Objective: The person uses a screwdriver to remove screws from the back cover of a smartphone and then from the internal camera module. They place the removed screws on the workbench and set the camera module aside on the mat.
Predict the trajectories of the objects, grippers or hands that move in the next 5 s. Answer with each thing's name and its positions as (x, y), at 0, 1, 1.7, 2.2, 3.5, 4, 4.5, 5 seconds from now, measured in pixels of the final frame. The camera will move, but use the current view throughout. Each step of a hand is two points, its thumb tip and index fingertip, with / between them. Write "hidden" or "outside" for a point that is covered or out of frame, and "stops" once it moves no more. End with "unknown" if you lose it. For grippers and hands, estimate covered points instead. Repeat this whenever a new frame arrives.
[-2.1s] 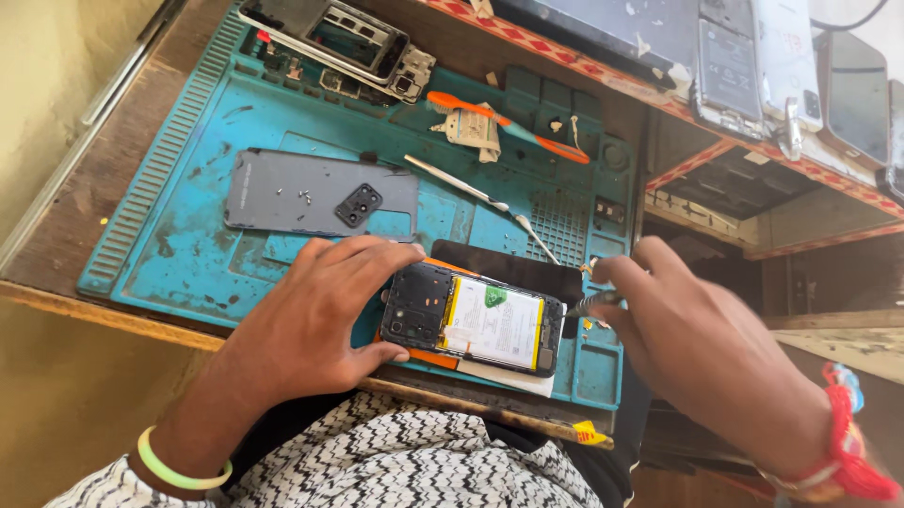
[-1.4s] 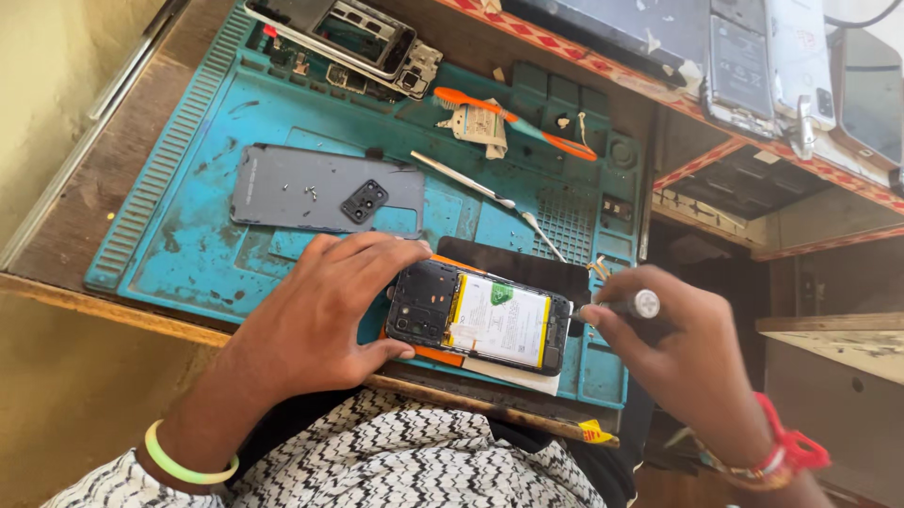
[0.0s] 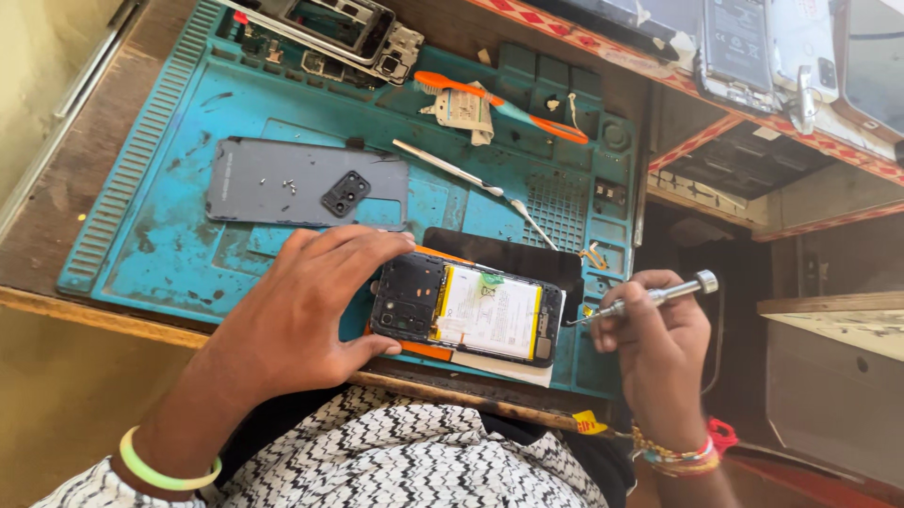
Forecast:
silver precision screwdriver: (644, 299) (638, 298) (639, 299) (638, 301) (624, 305) (613, 300) stops
right hand: (637, 288)/(631, 292) (624, 284)/(621, 287) (625, 287)/(620, 289) (623, 290)/(621, 291) (621, 306)/(631, 275) (622, 312)/(639, 297) (614, 315)/(633, 305) (603, 308)/(644, 304)

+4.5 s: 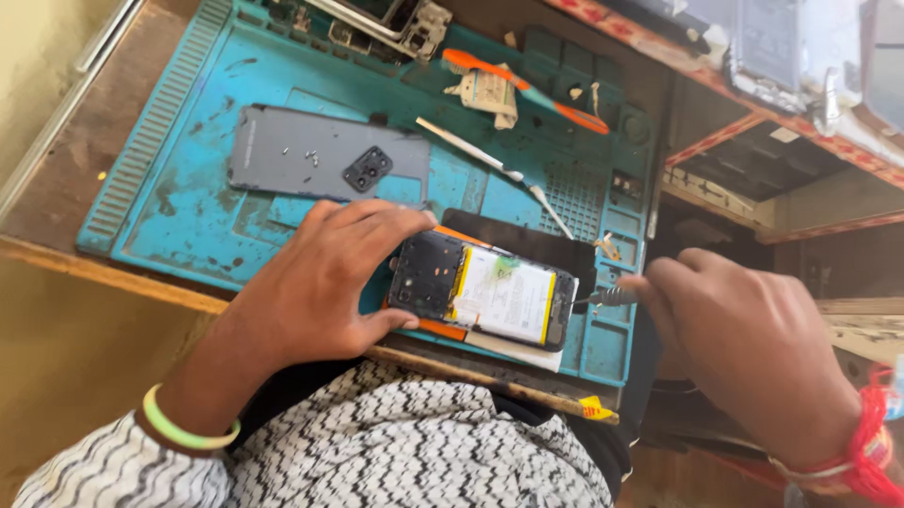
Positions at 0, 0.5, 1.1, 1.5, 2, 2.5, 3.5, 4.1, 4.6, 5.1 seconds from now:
silver precision screwdriver: (633, 294) (627, 295) (623, 299) (620, 306) (622, 306) (630, 294) (604, 220) (652, 267) stops
right hand: (633, 310)/(652, 302) (622, 302)/(662, 302) (615, 305)/(646, 298) (615, 314)/(624, 293) (610, 316)/(620, 294) (610, 311)/(627, 268) (608, 212)/(588, 208) (649, 255)/(642, 258) stops

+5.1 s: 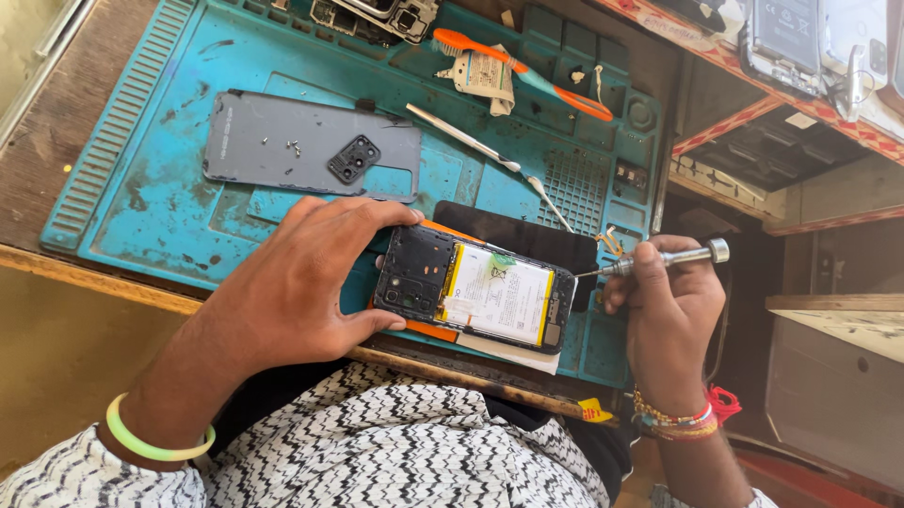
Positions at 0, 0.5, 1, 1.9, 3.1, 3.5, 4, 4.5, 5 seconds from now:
silver precision screwdriver: (653, 262) (651, 273) (633, 271) (625, 265) (625, 264) (629, 255) (633, 253) (625, 257) (632, 275)
right hand: (647, 248)/(642, 251) (623, 263)/(634, 255) (641, 275)/(649, 246) (632, 267)/(648, 253) (608, 271)/(646, 255) (612, 264)/(651, 253) (617, 264)/(651, 256) (611, 264)/(645, 264) (613, 262)/(624, 252)

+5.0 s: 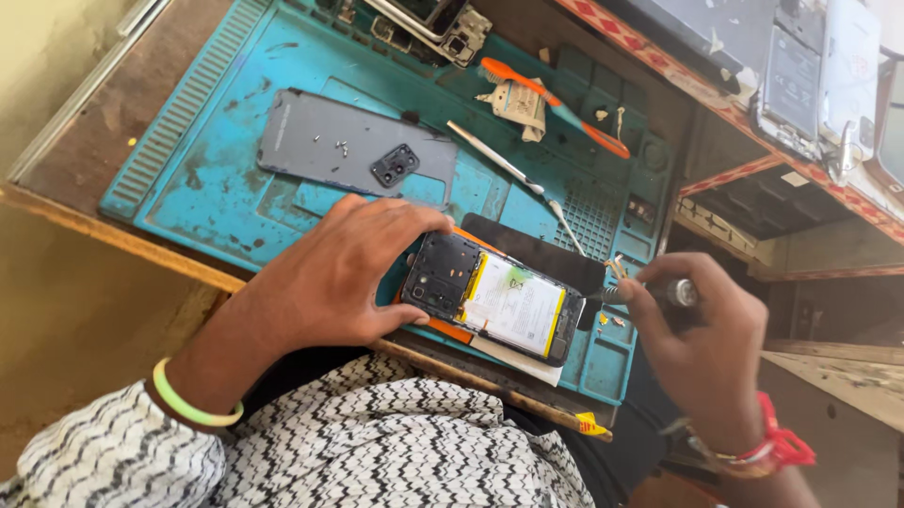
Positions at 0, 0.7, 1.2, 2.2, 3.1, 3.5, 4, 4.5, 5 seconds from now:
silver precision screwdriver: (644, 295) (686, 254) (611, 245) (616, 249) (647, 383) (639, 383) (638, 381) (639, 393) (626, 378)
right hand: (628, 281)/(638, 273) (694, 241)/(663, 231) (590, 242)/(580, 213) (601, 242)/(584, 231) (652, 376)/(630, 363) (644, 375)/(623, 362) (645, 373)/(624, 362) (637, 384)/(625, 368) (591, 381)/(639, 345)

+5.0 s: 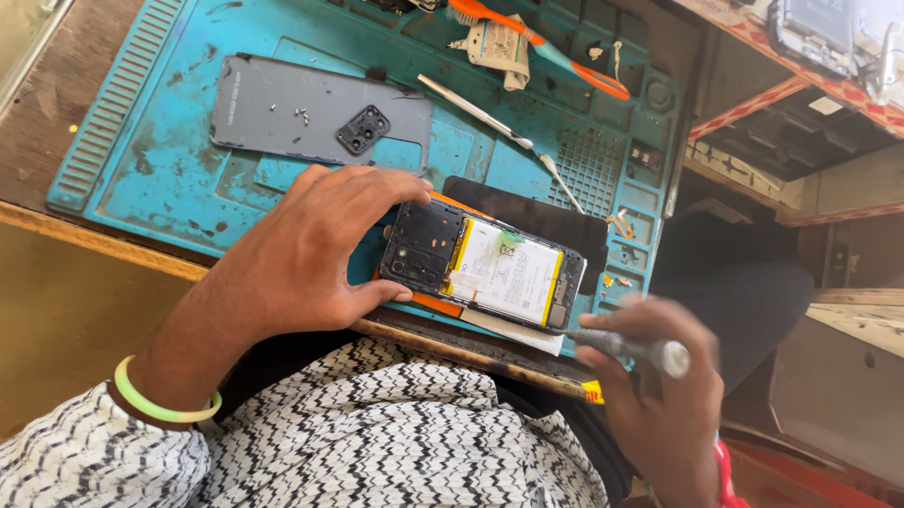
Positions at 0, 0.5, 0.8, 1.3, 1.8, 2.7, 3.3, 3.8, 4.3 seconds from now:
silver precision screwdriver: (623, 346) (618, 331) (615, 324) (603, 327) (603, 333) (602, 331) (633, 244) (601, 227) (607, 231)
right hand: (587, 351)/(635, 310) (641, 362)/(646, 325) (643, 406)/(647, 334) (622, 386)/(620, 327) (606, 353)/(630, 335) (588, 353)/(619, 337) (613, 240)/(599, 228) (577, 223)/(571, 204) (596, 226)/(583, 209)

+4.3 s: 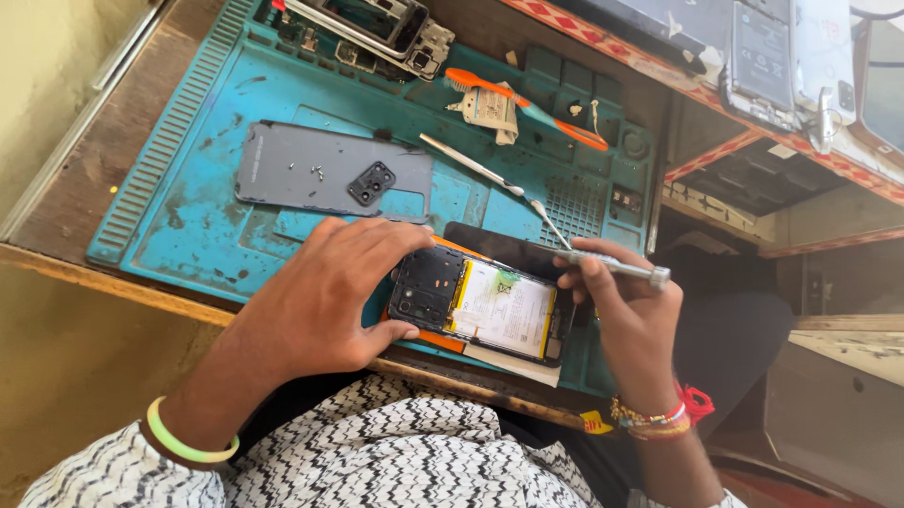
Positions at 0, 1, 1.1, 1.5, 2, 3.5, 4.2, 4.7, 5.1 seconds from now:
silver precision screwdriver: (599, 262) (654, 342) (656, 343) (644, 350) (645, 351) (643, 355) (638, 381) (626, 401) (626, 408)
right hand: (588, 259)/(576, 243) (658, 331)/(641, 332) (655, 333)/(638, 335) (644, 342)/(631, 337) (641, 341)/(629, 337) (640, 344)/(630, 341) (605, 366)/(613, 355) (587, 387)/(602, 372) (590, 393)/(627, 371)

